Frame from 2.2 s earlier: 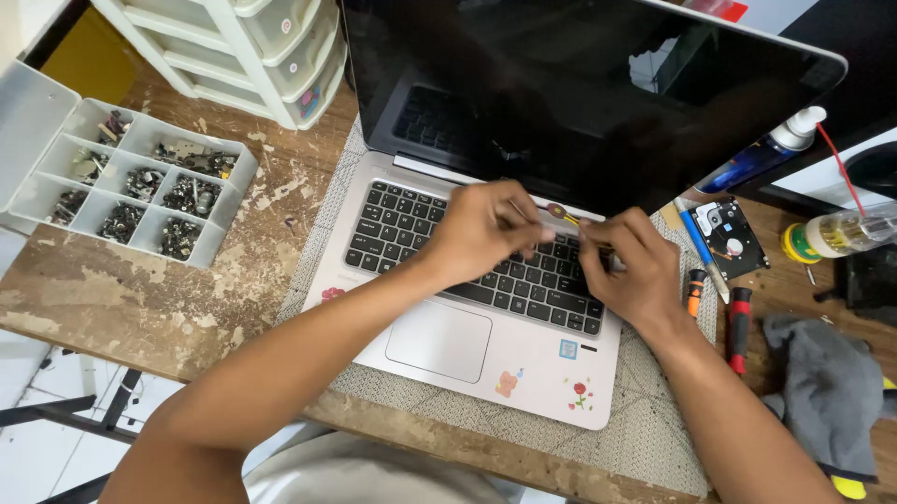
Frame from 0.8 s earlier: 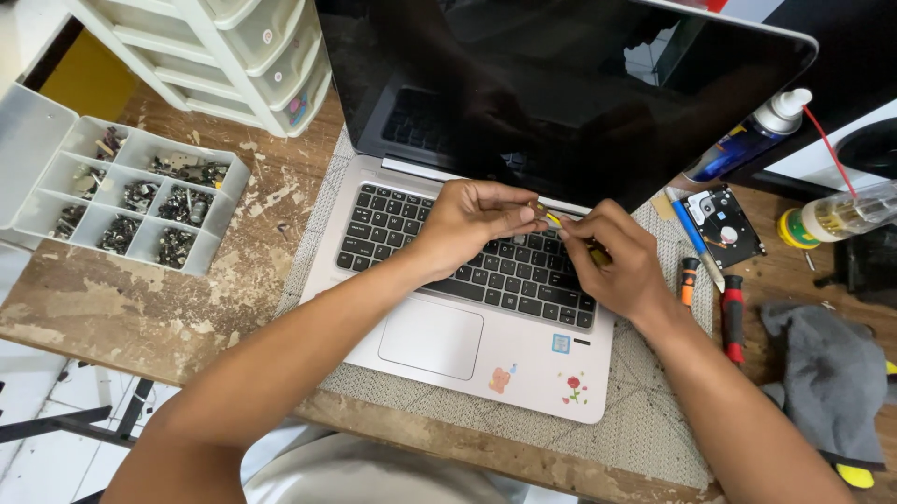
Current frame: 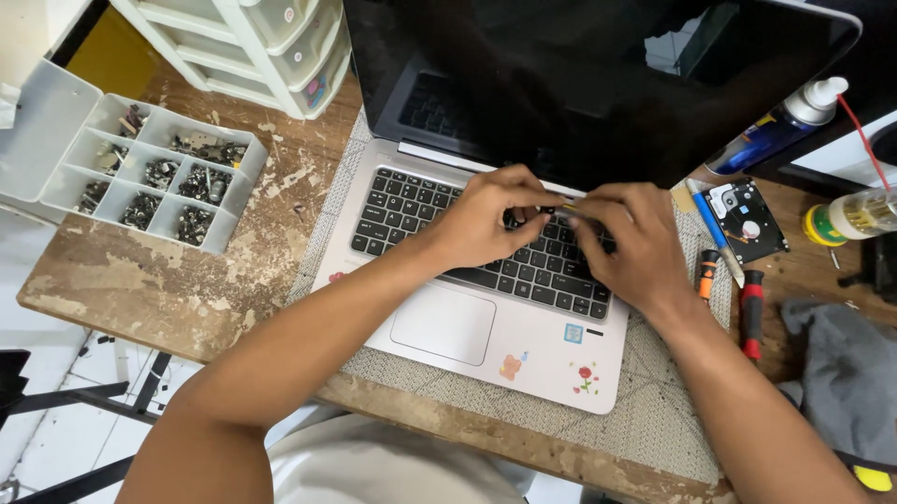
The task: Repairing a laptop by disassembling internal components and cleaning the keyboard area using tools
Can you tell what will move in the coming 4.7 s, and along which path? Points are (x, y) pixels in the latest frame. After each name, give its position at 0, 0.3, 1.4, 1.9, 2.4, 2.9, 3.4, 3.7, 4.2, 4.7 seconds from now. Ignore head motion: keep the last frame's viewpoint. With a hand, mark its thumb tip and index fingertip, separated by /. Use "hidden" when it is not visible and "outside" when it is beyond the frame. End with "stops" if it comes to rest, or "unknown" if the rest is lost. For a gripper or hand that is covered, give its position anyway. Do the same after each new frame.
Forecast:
yellow toothbrush: (603, 217) (661, 238) stops
small black keycap: (545, 210) (554, 218) (549, 229) (549, 228) (551, 234) (549, 221) (539, 224) (539, 224) hidden hidden
left hand: (548, 218)/(565, 200) (550, 224)/(573, 194) (542, 246)/(575, 208) (544, 240)/(554, 222) (549, 236)/(562, 227) (537, 219)/(548, 213) (538, 201)/(550, 186) (537, 209)/(551, 194) (532, 216)/(548, 204) (517, 210)/(528, 201)
right hand: (580, 214)/(579, 210) (566, 225)/(564, 222) (557, 237)/(559, 236) (554, 239)/(556, 236) (558, 237)/(558, 239) (559, 235)/(554, 233) (559, 231)/(550, 226) (556, 236)/(549, 230) (550, 243)/(544, 238) (553, 246)/(543, 244)

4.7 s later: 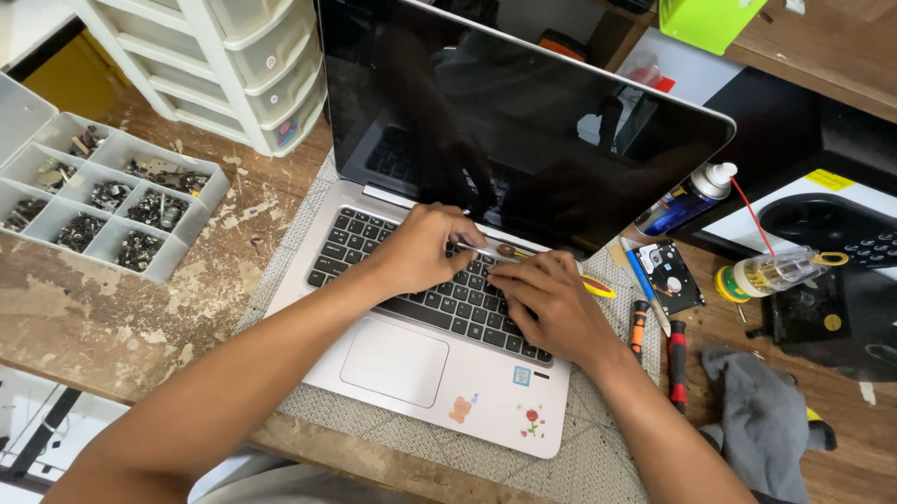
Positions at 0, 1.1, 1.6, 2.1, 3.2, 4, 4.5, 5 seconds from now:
yellow toothbrush: (589, 283) (589, 283) (589, 283) (589, 283) (589, 283) (578, 280) (586, 291) (546, 264)
left hand: (471, 256)/(481, 249) (475, 253)/(482, 250) (480, 268)/(485, 253) (479, 269)/(486, 253) (480, 257)/(485, 257) (465, 235)/(473, 231) (463, 249)/(467, 241) (452, 257)/(453, 248)
right hand: (503, 291)/(493, 289) (518, 297)/(486, 271) (531, 291)/(511, 241) (523, 293)/(491, 265) (537, 271)/(516, 248) (487, 307)/(485, 265) (490, 300)/(488, 273) (534, 266)/(528, 240)

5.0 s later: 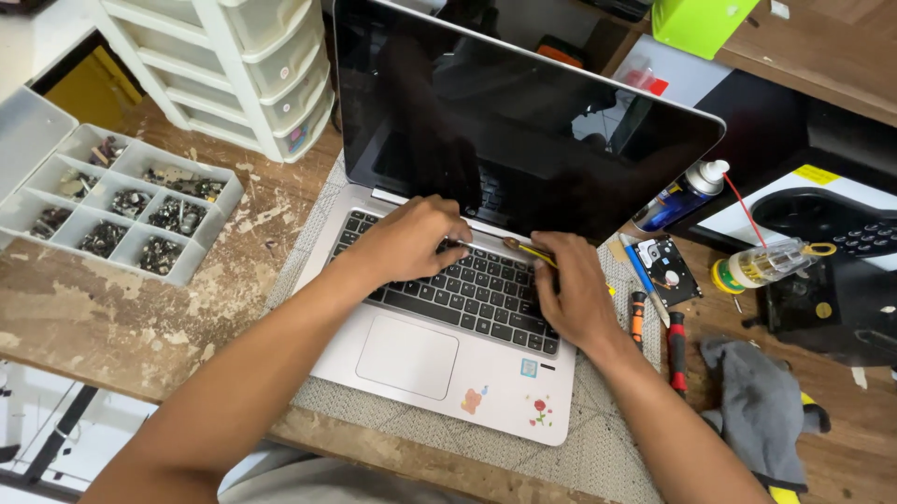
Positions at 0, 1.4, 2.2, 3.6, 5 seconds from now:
yellow toothbrush: (549, 260) (542, 259) (542, 267) (524, 274) (162, 193)
left hand: (459, 256)/(460, 247) (454, 250)/(455, 248) (455, 257)/(457, 249) (333, 317)/(346, 288) (162, 287)/(147, 262)
right hand: (537, 263)/(531, 238) (528, 258)/(521, 254) (526, 269)/(520, 262) (522, 274)/(518, 268) (186, 208)/(190, 209)

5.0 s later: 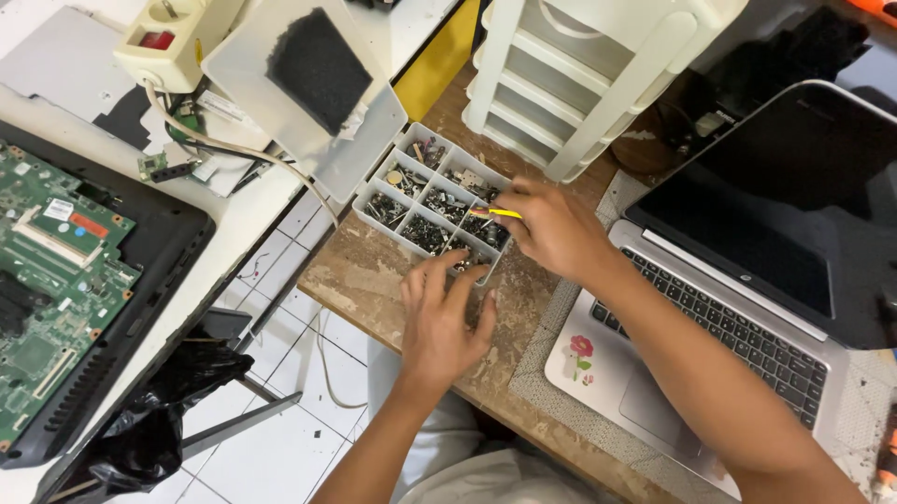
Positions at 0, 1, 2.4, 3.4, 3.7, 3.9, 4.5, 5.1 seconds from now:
yellow toothbrush: (513, 216) (543, 238) (565, 350) (577, 343) (591, 338) (596, 333) (599, 329) (731, 343)
narrow green circuit board with ports: (165, 167) (165, 167) (165, 167) (165, 167) (147, 162) (134, 158) (80, 144) (615, 337)
left hand: (490, 297)/(487, 274) (487, 296)/(485, 275) (536, 361)/(529, 355) (340, 256)/(332, 252) (231, 187)/(167, 170) (208, 163)/(162, 161) (178, 209)/(96, 200) (561, 392)/(574, 347)
right hand: (503, 221)/(505, 223) (512, 247)/(507, 212) (571, 366)/(557, 349) (579, 357)/(568, 343) (587, 353)/(579, 326) (586, 340)/(583, 325) (588, 334)/(581, 319) (701, 337)/(713, 306)

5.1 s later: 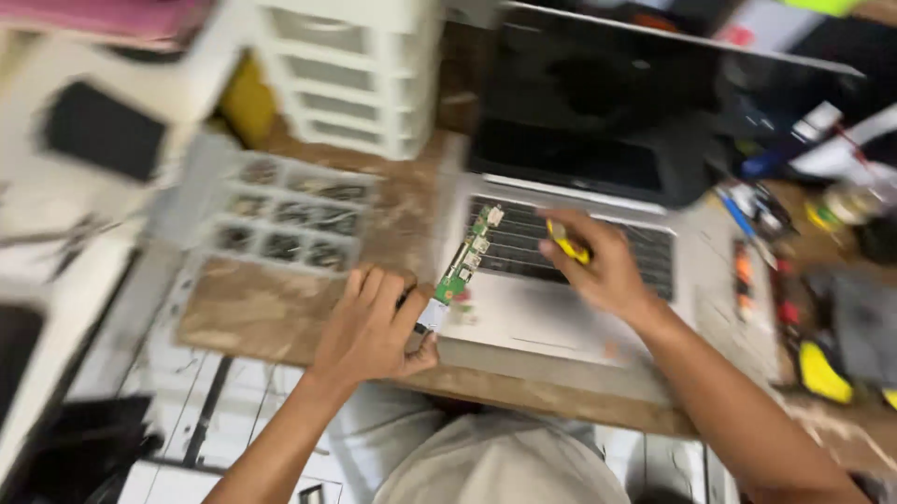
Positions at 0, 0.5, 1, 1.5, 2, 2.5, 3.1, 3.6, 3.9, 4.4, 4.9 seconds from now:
yellow toothbrush: (566, 242) (672, 228) (652, 229) (638, 229) (644, 228) (627, 233) (625, 243) (636, 229) (638, 227) (629, 241) (646, 229)
narrow green circuit board with ports: (461, 269) (573, 260) (570, 267) (561, 268) (557, 271) (558, 270) (560, 267) (557, 268) (558, 267) stops
left hand: (432, 333)/(430, 289) (528, 284)/(541, 260) (607, 255)/(610, 242) (586, 248)/(604, 222) (590, 248)/(603, 231) (594, 247)/(606, 230) (600, 253)/(606, 228) (599, 253)/(607, 227) (600, 252)/(611, 226) (599, 252)/(611, 229) (601, 254)/(612, 233)
right hand: (545, 247)/(541, 216) (630, 239)/(630, 229) (634, 235)/(619, 214) (629, 231)/(625, 215) (644, 225)/(633, 224) (629, 232)/(623, 230) (618, 238)/(611, 238) (638, 225)/(627, 223) (636, 225)/(628, 222) (621, 235)/(613, 234) (647, 225)/(636, 222)

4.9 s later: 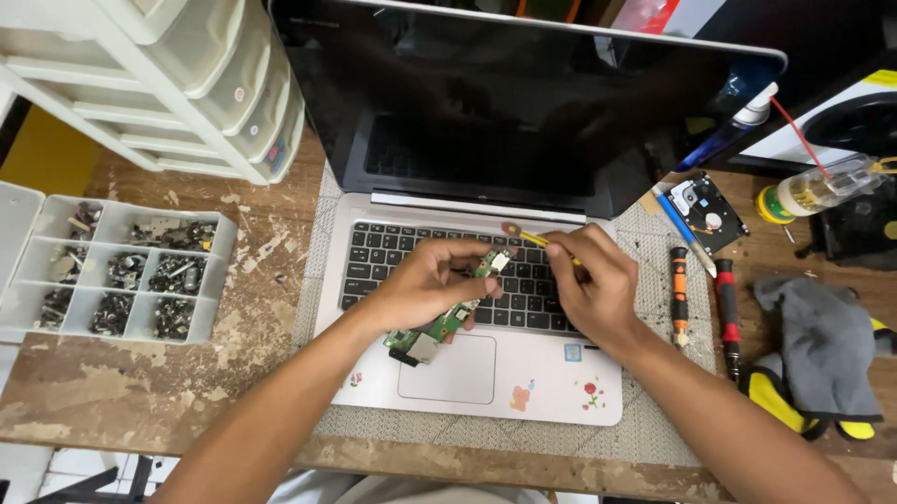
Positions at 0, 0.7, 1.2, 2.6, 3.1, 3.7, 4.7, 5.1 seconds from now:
narrow green circuit board with ports: (451, 308) (451, 319) (456, 323) (432, 277) (461, 304) (460, 299) stops
left hand: (492, 290)/(509, 258) (493, 303)/(514, 280) (504, 306)/(522, 289) (437, 226)/(502, 214) (484, 265)/(525, 249) (479, 248)/(505, 279) (482, 252)/(526, 258) (480, 247)/(521, 266)
right hand: (552, 242)/(541, 238) (543, 250)/(536, 250) (559, 249)/(547, 255) (565, 246)/(550, 244) (537, 255)/(533, 253) (529, 253)/(524, 252) stops

